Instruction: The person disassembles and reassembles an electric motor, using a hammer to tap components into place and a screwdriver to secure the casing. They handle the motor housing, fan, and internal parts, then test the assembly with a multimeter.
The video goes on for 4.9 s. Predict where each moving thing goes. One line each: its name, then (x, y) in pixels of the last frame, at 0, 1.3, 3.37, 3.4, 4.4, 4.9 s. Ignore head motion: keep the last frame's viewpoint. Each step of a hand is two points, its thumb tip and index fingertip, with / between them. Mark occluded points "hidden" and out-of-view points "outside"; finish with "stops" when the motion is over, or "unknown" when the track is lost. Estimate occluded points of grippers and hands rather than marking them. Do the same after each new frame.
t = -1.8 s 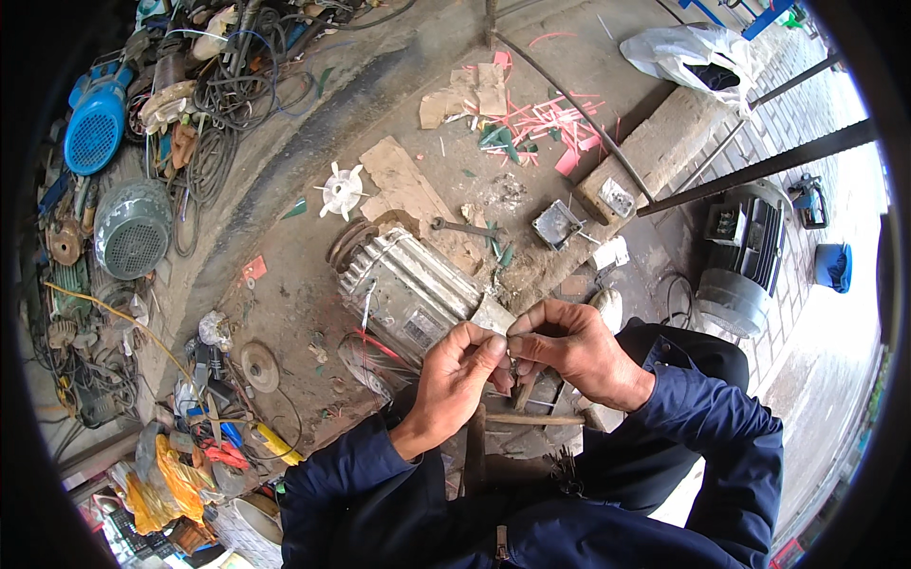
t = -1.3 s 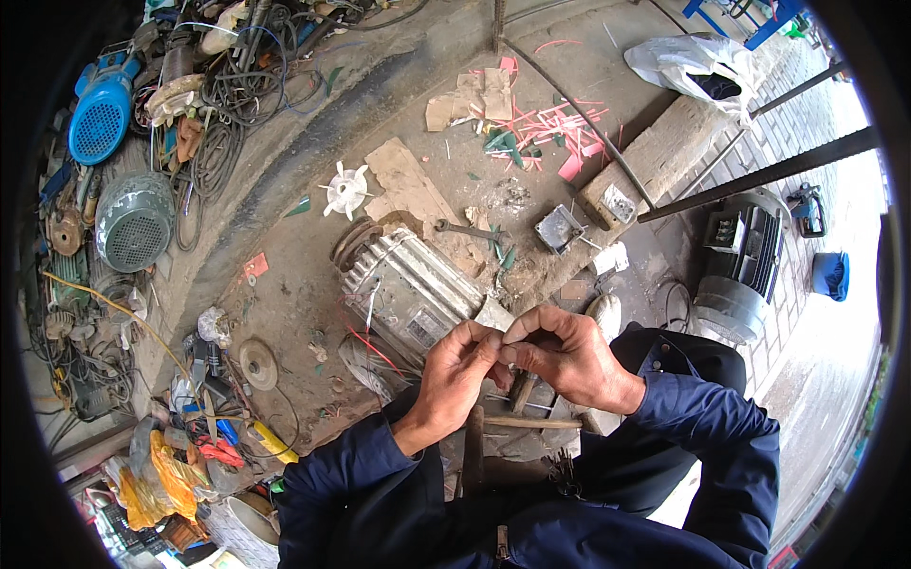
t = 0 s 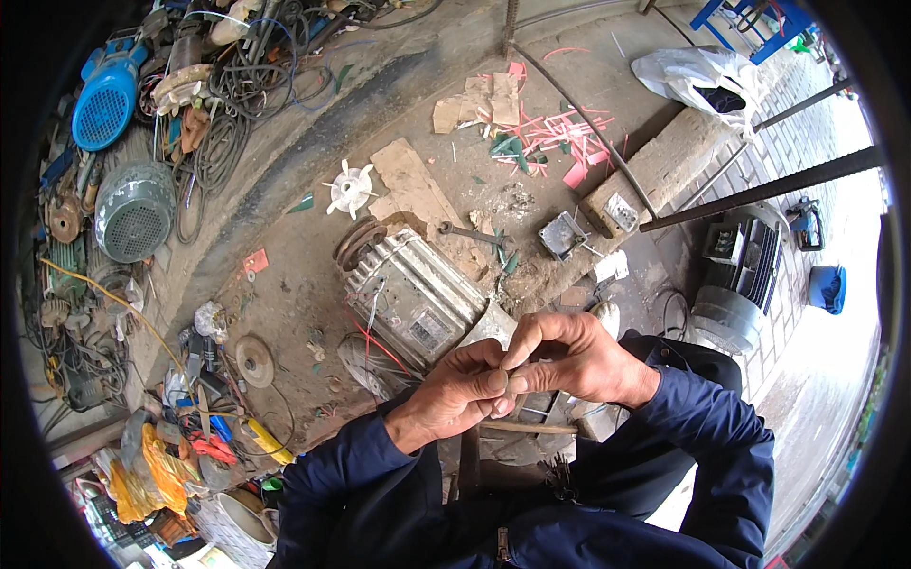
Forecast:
small screw: (510, 381) (498, 340) (496, 319) (498, 318) (684, 202) (587, 245)
left hand: (491, 375)/(502, 372) (457, 374)/(445, 363) (486, 330)/(487, 317) (487, 329)/(488, 317) (485, 199)/(484, 200) (511, 181)/(511, 182)
right hand: (515, 385)/(506, 367) (513, 348)/(508, 340) (505, 316)/(499, 325) (507, 315)/(500, 324) (703, 206)/(681, 208) (599, 251)/(590, 250)

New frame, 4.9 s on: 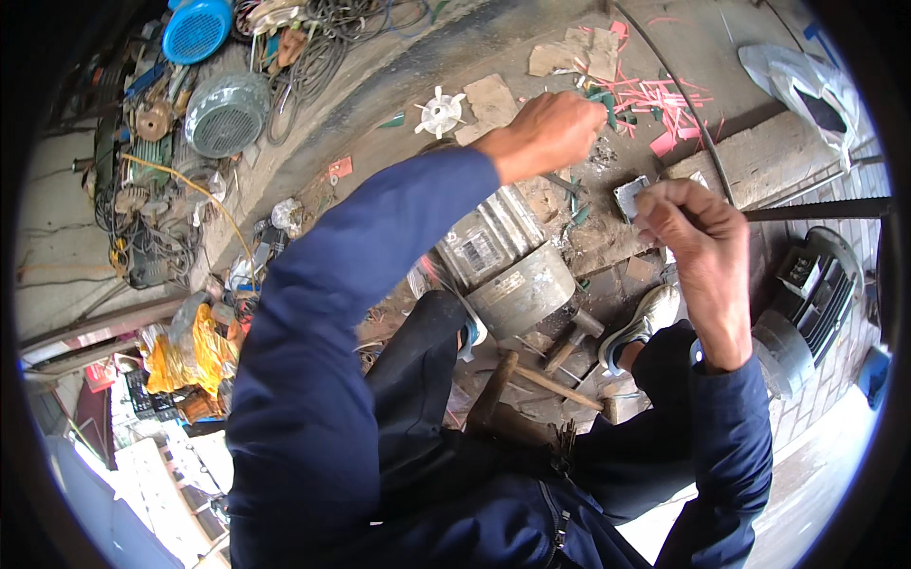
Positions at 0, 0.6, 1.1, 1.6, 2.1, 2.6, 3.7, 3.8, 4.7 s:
grey metal fan cover: (522, 293) (522, 293) (518, 299) (518, 297) (517, 299) (502, 303) (498, 309) stops
left hand: (588, 128)/(589, 130) (492, 316)/(501, 321) (482, 296)/(511, 288) (481, 278)/(512, 288) (481, 282)/(514, 290) (485, 282)/(513, 289) (492, 281)/(517, 289) (494, 281)/(518, 290) (497, 281)/(526, 287)
right hand: (648, 206)/(641, 203) (589, 250)/(590, 256) (585, 253)/(590, 260) (586, 253)/(592, 258) (584, 254)/(592, 259) (542, 258)/(543, 254) (514, 276)/(515, 272) (515, 276)/(514, 276) (522, 277)/(522, 280)

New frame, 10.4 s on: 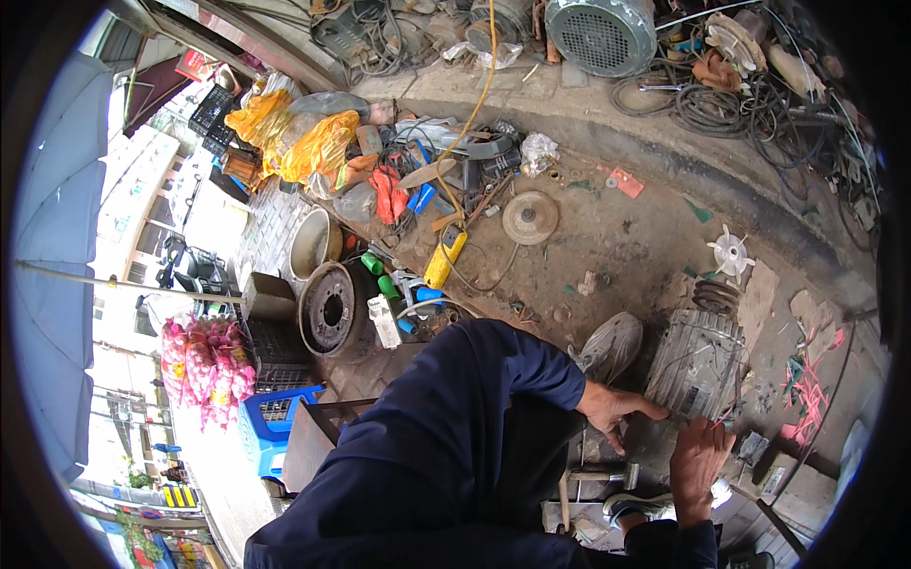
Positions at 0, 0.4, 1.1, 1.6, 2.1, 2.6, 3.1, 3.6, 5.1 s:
grey ribbed electric motor: (695, 370) (695, 370) (695, 370) (695, 370) (695, 370) (695, 370) (695, 370) (695, 370) (674, 362)
grey metal fan cover: (652, 444) (651, 443) (649, 443) (636, 438) (639, 438) (649, 445) (649, 445) (658, 443) (633, 442)
left hand: (664, 414)/(658, 424) (663, 413)/(658, 425) (660, 414)/(656, 422) (647, 403)/(641, 418) (644, 403)/(637, 411) (635, 401)/(632, 387) (643, 380)/(646, 370) (663, 371)/(662, 356) (670, 379)/(663, 367)
right hand: (690, 433)/(693, 433) (690, 435)/(691, 432) (687, 435)/(688, 431) (671, 435)/(678, 429) (686, 432)/(689, 434) (778, 412)/(774, 414) (761, 412)/(765, 406) (748, 402)/(748, 398) (709, 370)/(716, 372)

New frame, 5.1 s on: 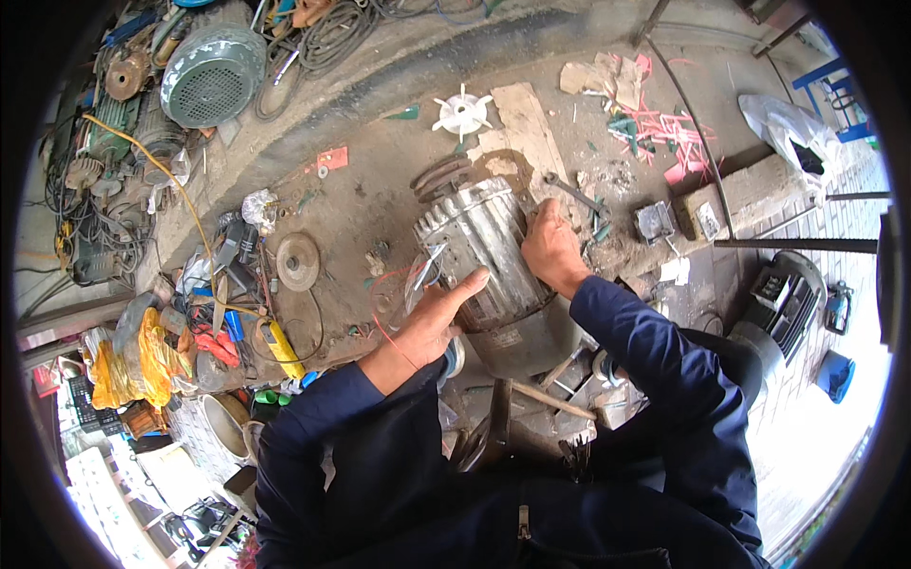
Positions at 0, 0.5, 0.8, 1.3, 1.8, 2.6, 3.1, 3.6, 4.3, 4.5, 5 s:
left hand: (486, 276)/(481, 266) (495, 277)/(477, 272) (496, 277)/(458, 277) (471, 287)/(443, 280) (452, 285)/(454, 287) stops
right hand: (532, 220)/(543, 213) (520, 233)/(529, 216) (521, 223)/(531, 214) (535, 230)/(536, 226) (556, 306)/(552, 297) (542, 308)/(542, 300) (544, 306)/(544, 299) (543, 303)/(542, 298) (549, 304)/(553, 298) stops

